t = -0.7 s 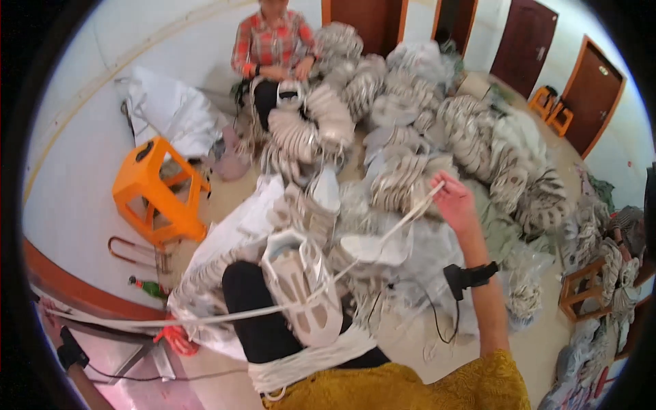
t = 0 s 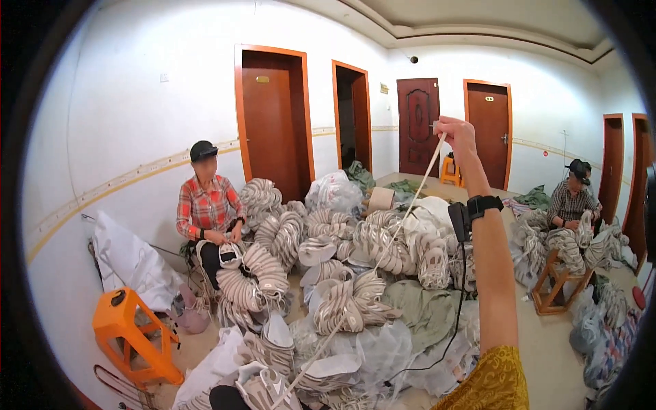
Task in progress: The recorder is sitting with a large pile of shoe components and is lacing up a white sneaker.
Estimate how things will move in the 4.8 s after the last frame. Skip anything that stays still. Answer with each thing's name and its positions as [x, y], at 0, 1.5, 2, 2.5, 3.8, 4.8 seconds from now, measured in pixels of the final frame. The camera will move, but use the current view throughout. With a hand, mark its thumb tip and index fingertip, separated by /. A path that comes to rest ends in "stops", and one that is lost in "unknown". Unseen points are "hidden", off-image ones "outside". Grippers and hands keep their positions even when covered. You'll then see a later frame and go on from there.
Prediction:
white shoelace: [333, 333] outside outside outside outside outside
white and beige sneaker upper: [266, 391] [266, 391] [266, 391] [266, 391] [273, 402] [272, 403]
right hand: [439, 123]/[437, 118] [320, 16]/[312, 2] unknown

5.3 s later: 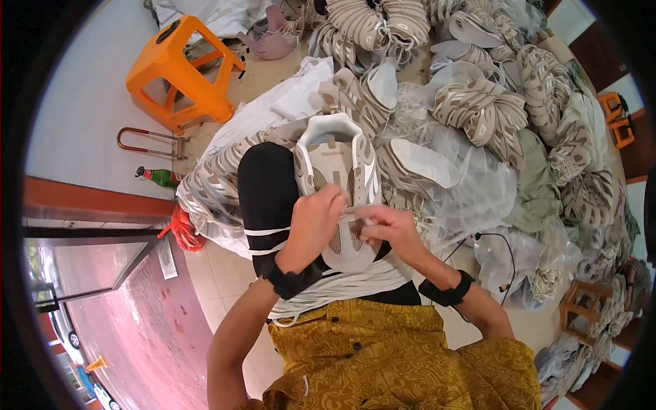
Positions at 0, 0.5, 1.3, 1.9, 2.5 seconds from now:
left hand: [344, 201]/[344, 199] [352, 211]/[344, 208] [351, 208]/[345, 207] stops
right hand: [366, 231]/[357, 223] [376, 221]/[378, 216] [361, 216]/[368, 215] [365, 216]/[367, 212] [367, 215]/[372, 209]

